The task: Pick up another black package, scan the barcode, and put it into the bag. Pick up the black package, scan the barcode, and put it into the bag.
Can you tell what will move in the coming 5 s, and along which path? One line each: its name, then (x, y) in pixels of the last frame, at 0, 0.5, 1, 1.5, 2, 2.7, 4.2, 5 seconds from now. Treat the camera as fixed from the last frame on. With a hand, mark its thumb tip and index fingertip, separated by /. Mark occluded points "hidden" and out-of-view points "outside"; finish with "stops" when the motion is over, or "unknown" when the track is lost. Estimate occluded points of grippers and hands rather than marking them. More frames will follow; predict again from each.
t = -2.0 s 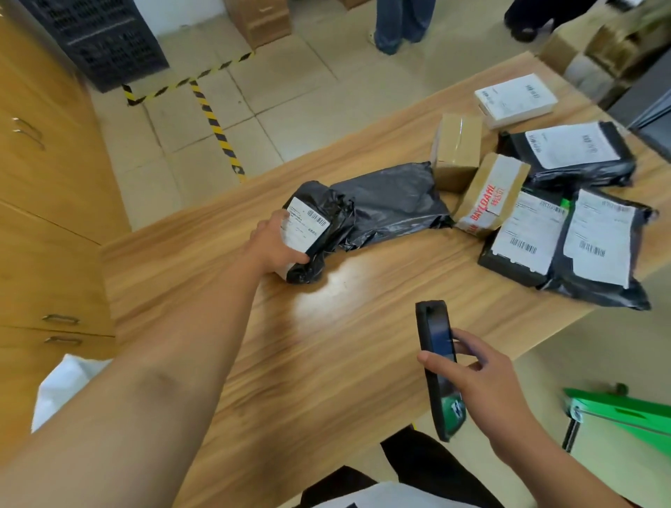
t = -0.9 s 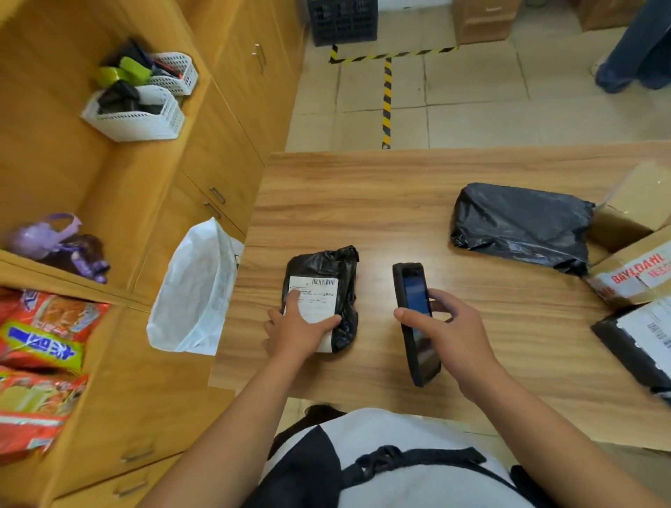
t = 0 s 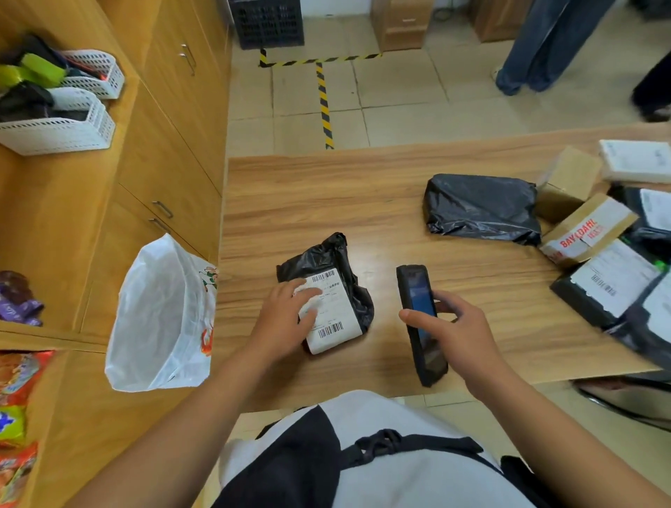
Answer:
black handheld barcode scanner: (421, 324) (408, 368) (394, 376) (394, 380) (406, 372) (379, 330) (291, 341) (528, 379)
small crumpled black package with white label: (328, 295) (330, 293) (332, 290) (333, 290) (331, 290) (315, 288) (164, 305) hidden
left hand: (314, 308)/(319, 286) (327, 339)/(336, 295) (328, 338)/(335, 294) (327, 340)/(335, 294) (318, 343)/(334, 296) (311, 324)/(293, 276) (176, 319)/(174, 305) (428, 295)/(441, 292)
right hand: (403, 311)/(425, 286) (374, 372)/(402, 343) (355, 380)/(391, 354) (360, 383)/(394, 361) (374, 376)/(406, 357) (355, 319)/(378, 300) (264, 328)/(299, 300) (523, 353)/(533, 346)

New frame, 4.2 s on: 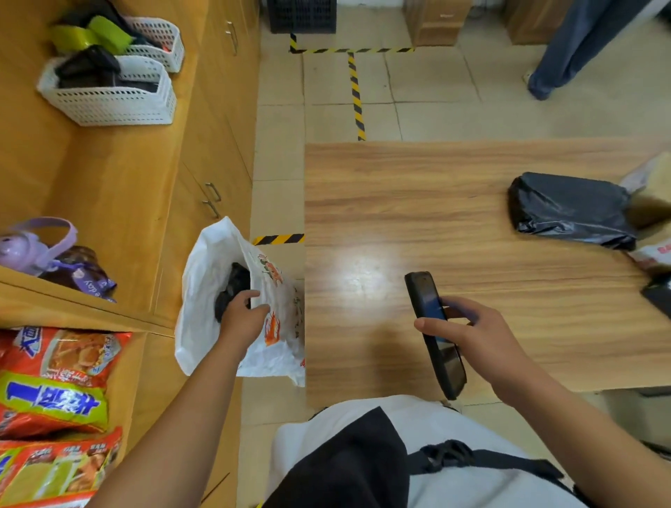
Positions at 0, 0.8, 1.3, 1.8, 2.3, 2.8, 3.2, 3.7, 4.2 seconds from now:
black handheld barcode scanner: (435, 334) outside outside outside outside (667, 327) (630, 324) (602, 325) (585, 349)
flat black box with green corner and white label: (661, 293) (661, 293) (661, 293) outside (580, 290) (432, 284) (430, 286) (431, 288) (437, 289)
left hand: (266, 306)/(259, 291) (541, 294)/(559, 292) outside outside (616, 346)/(600, 300) (484, 328)/(442, 299) (463, 307)/(414, 283) (426, 285)/(416, 253) (423, 285)/(415, 251)
right hand: (416, 320)/(428, 292) outside outside outside outside (652, 310)/(652, 293) (621, 310)/(611, 288) (577, 325)/(574, 295) (542, 351)/(559, 335)

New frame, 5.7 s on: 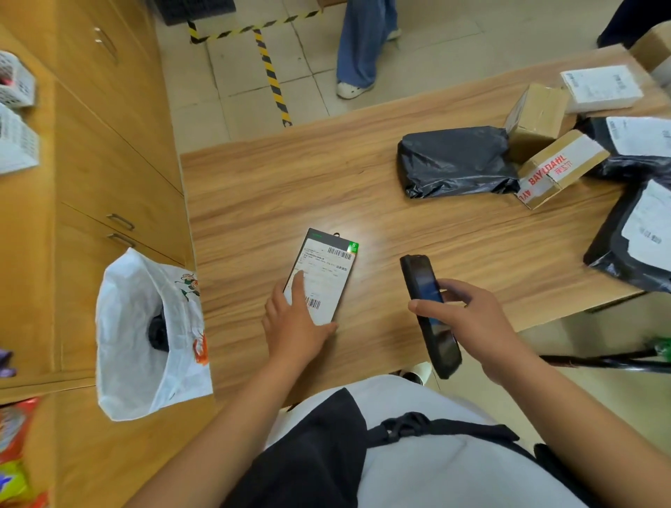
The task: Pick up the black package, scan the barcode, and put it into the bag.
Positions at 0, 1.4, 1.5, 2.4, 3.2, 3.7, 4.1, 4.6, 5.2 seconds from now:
black handheld barcode scanner: (431, 315) (295, 325) (293, 325) (469, 302) outside outside outside (602, 243) (526, 275)
flat black box with green corner and white label: (320, 279) (97, 343) (112, 344) hidden hidden hidden hidden hidden hidden
black mailer package with large white label: (642, 233) (642, 233) (642, 233) (642, 233) (661, 234) (636, 236) (610, 228) (398, 253) (369, 281)
left hand: (338, 321)/(297, 272) (138, 369)/(98, 357) (144, 370)/(107, 361) (339, 254)/(348, 242) outside/(648, 219) (663, 272)/(647, 214) (633, 268)/(617, 203) (439, 278)/(388, 245) (391, 280)/(340, 261)
right hand: (410, 304)/(427, 279) (267, 326)/(293, 277) (265, 326)/(293, 275) (456, 284)/(475, 266) outside outside outside (590, 228)/(594, 206) (515, 263)/(514, 233)

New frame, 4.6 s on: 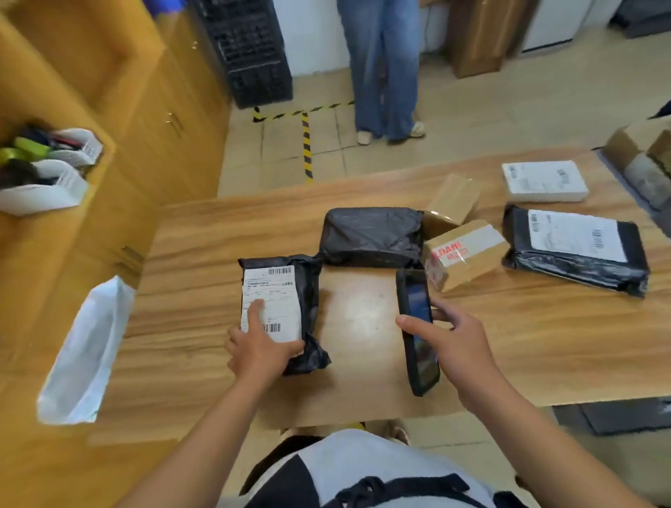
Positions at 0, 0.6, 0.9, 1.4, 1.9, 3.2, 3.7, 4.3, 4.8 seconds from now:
black handheld barcode scanner: (417, 331) (351, 351) (313, 351) (277, 382) (272, 396) (339, 383) (296, 352) (177, 345) (139, 355)
black mailer package with large white label: (281, 311) (231, 336) (194, 335) (164, 331) (164, 327) (212, 320) (152, 325) outside (16, 348)
left hand: (302, 342)/(260, 302) (263, 336)/(227, 310) (245, 358)/(247, 308) (250, 369)/(260, 311) (250, 368)/(256, 308) (261, 362)/(239, 318) (206, 367)/(176, 327) (72, 368)/(36, 344) (89, 379)/(62, 355)
right hand: (397, 313)/(424, 293) (328, 336)/(362, 309) (281, 341)/(329, 308) (243, 390)/(283, 366) (230, 398)/(282, 370) (312, 367)/(364, 341) (269, 343)/(307, 313) (148, 342)/(197, 307) (103, 351)/(173, 318)

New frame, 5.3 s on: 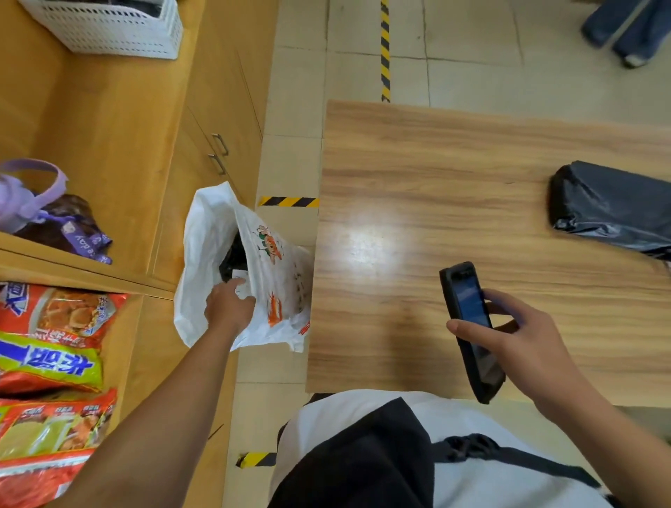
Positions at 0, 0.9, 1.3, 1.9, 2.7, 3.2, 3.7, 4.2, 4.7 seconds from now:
black handheld barcode scanner: (472, 331) outside outside outside outside outside outside outside outside
smooth black mailer package: (616, 207) (616, 207) (616, 207) (611, 209) (568, 297) (572, 299) (535, 295) (560, 300) (541, 290)
left hand: (251, 297)/(242, 281) (514, 258)/(524, 231) (598, 242)/(602, 200) (600, 232)/(628, 181) (573, 301)/(544, 291) (599, 298)/(566, 265) (569, 312)/(515, 266) (523, 282)/(599, 295) (570, 330)/(524, 264)
right hand: (455, 327)/(474, 281) outside outside outside outside outside outside outside outside

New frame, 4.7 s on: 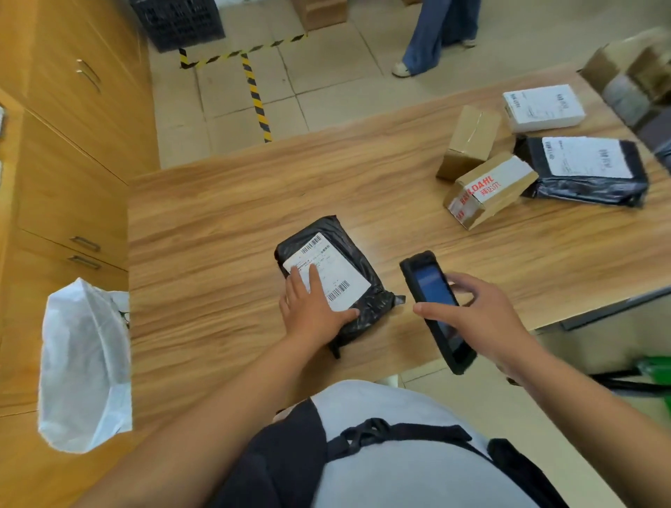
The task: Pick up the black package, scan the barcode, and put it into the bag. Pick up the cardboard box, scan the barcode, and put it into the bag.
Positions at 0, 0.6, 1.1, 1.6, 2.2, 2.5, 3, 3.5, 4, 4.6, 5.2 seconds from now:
black handheld barcode scanner: (438, 311) (404, 345) (412, 359) (423, 342) (349, 324) (270, 335) (156, 356) (138, 367) (146, 355) (338, 310) (543, 278)
smooth black mailer package: (333, 281) (326, 290) (326, 289) (328, 293) (265, 312) (120, 353) (9, 417) (39, 375) (44, 365) (61, 376) hidden
left hand: (360, 309)/(310, 264) (326, 329)/(327, 261) (325, 331)/(330, 262) (330, 318)/(319, 261) (276, 350)/(240, 299) (160, 380)/(97, 357) (71, 425)/(7, 420) (88, 382)/(48, 373) (80, 371)/(83, 365) (248, 264)/(255, 256) (478, 218)/(458, 186)
right hand: (413, 305)/(439, 269) (359, 354)/(403, 342) (365, 360)/(410, 358) (389, 336)/(414, 316) (324, 319)/(339, 287) (238, 333)/(258, 292) (128, 363)/(151, 326) (103, 374)/(149, 329) (108, 361)/(155, 313) (314, 296)/(348, 271) (535, 255)/(535, 251)

